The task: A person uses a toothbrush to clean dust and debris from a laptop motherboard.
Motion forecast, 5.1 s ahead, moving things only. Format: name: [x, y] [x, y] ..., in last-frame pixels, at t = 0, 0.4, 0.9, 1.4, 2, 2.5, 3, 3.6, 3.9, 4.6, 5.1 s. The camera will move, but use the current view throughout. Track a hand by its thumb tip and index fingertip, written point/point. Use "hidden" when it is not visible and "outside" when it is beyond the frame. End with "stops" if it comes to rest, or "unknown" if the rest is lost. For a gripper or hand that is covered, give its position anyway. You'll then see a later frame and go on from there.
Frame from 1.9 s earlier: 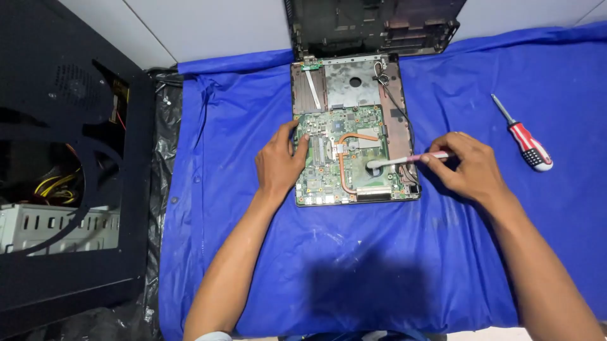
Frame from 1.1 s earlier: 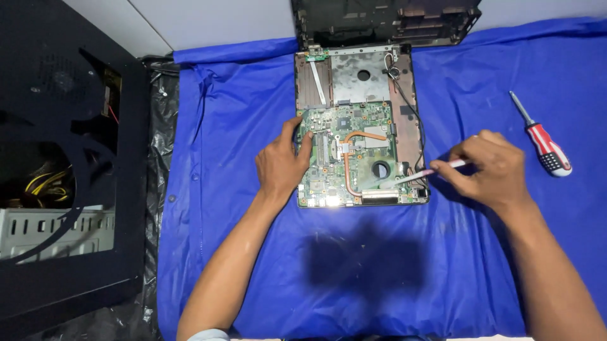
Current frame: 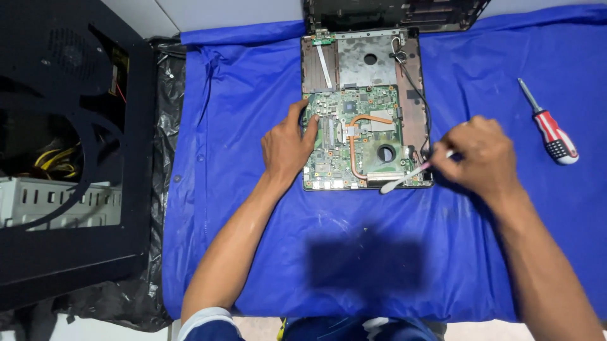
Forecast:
pink and white toothbrush: [419, 170] [434, 149] [408, 166] [417, 126] [439, 116] [436, 100] [411, 97] [421, 98] [423, 97] [410, 109] [362, 88]
right hand: [443, 140]/[450, 149] [466, 119]/[477, 131] [429, 137]/[442, 147] [445, 113]/[460, 125] [465, 104]/[482, 121] [454, 110]/[458, 98] [437, 115]/[420, 103] [446, 111]/[427, 100] [450, 109]/[429, 100] [439, 127]/[418, 108] [388, 98]/[367, 85]

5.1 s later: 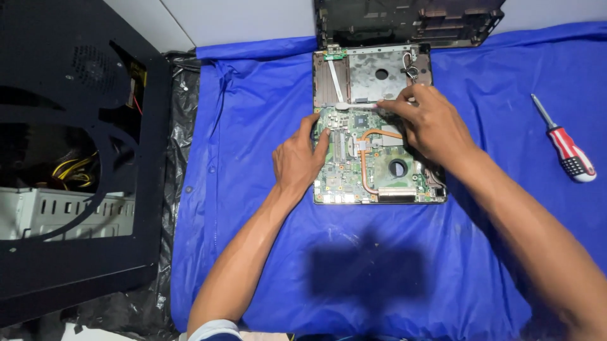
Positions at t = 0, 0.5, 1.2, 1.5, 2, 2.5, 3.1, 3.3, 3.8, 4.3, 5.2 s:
pink and white toothbrush: [375, 104] [375, 100] [421, 108] [382, 131] [324, 120] [305, 130] [293, 148] [304, 163] [283, 168] [308, 174] [303, 186]
left hand: [324, 133]/[315, 115] [326, 132]/[314, 116] [325, 132]/[314, 115] [338, 133]/[334, 127] [316, 131]/[321, 121] [301, 139]/[298, 137] [288, 154]/[284, 151] [298, 169]/[296, 163] [276, 174]/[274, 168] [299, 183]/[299, 174] [299, 194]/[300, 186]
right hand: [401, 114]/[381, 101] [408, 106]/[384, 97] [449, 130]/[440, 111] [406, 157]/[397, 151] [403, 165]/[411, 118] [412, 152]/[417, 114] [410, 150]/[417, 114] [409, 151]/[415, 116] stops

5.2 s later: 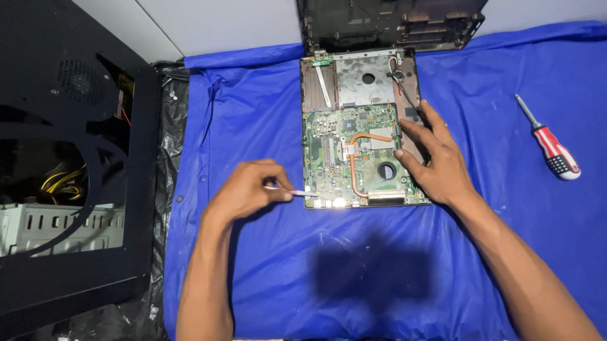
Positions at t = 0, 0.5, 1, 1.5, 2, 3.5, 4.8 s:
pink and white toothbrush: [292, 192] [277, 196] [269, 192] [277, 183] [299, 180] [308, 173] [300, 135]
left hand: [288, 201]/[289, 193] [268, 205]/[268, 196] [259, 199]/[259, 191] [268, 191]/[267, 184] [289, 187]/[289, 181] [298, 177]/[299, 174] [293, 144]/[295, 137]

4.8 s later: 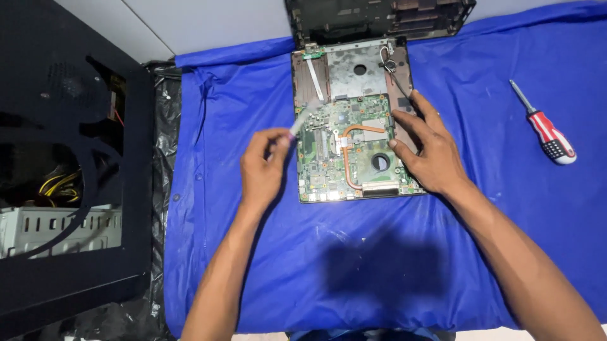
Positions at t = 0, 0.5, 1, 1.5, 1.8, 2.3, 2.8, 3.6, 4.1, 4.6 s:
pink and white toothbrush: [293, 132] [315, 43] [327, 46] [331, 49] [332, 54] [321, 47] [319, 63] [297, 107] [288, 137] [287, 132]
left hand: [286, 141]/[288, 134] [314, 60]/[301, 64] [310, 68]/[306, 70] [313, 68]/[304, 67] [311, 74]/[307, 72] [307, 73]/[309, 56] [309, 91]/[308, 75] [278, 114]/[285, 111] [279, 139]/[278, 136] [278, 142]/[278, 140]

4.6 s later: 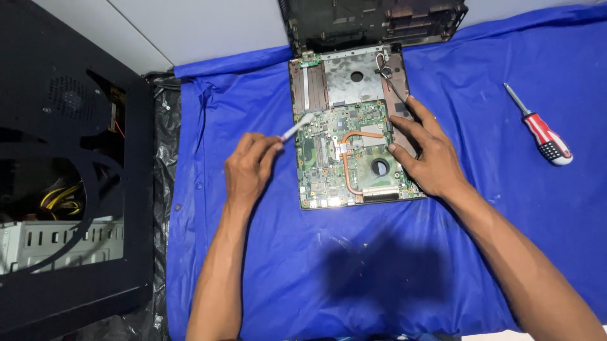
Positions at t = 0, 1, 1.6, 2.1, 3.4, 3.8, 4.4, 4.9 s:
pink and white toothbrush: [286, 135] [289, 132] [339, 200] [411, 112] [425, 124] [405, 118] [409, 117] [400, 123]
left hand: [277, 145]/[277, 144] [279, 144]/[280, 130] [349, 195]/[343, 186] [322, 169]/[308, 138] stops
right hand: [392, 149]/[392, 120] [391, 149]/[390, 121] [348, 193]/[350, 176] [436, 114]/[435, 105] [442, 118]/[456, 117] [421, 120]/[427, 113] [431, 117]/[427, 110] [422, 122]/[421, 116]

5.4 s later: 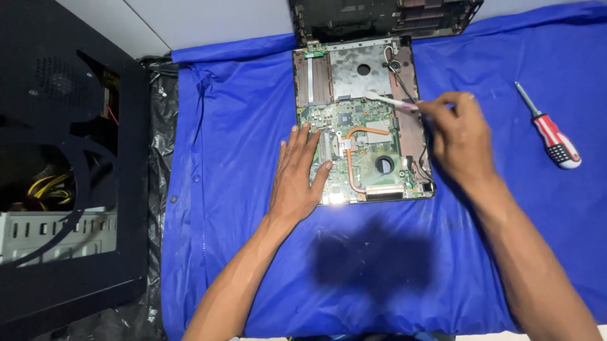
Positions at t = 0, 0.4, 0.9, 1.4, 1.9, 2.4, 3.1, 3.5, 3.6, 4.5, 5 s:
pink and white toothbrush: [408, 106] [409, 121] [417, 112] [420, 110] [401, 124] [410, 115] [414, 132] [431, 131] [451, 128] [431, 163] [421, 172]
right hand: [433, 114]/[418, 109] [436, 117]/[428, 118] [435, 112]/[442, 113] [440, 109]/[446, 108] [419, 121]/[427, 121] [428, 116]/[439, 114] [423, 132]/[442, 132] [447, 121]/[465, 123] [472, 112]/[487, 120] [444, 127]/[459, 142] [430, 134]/[442, 147]

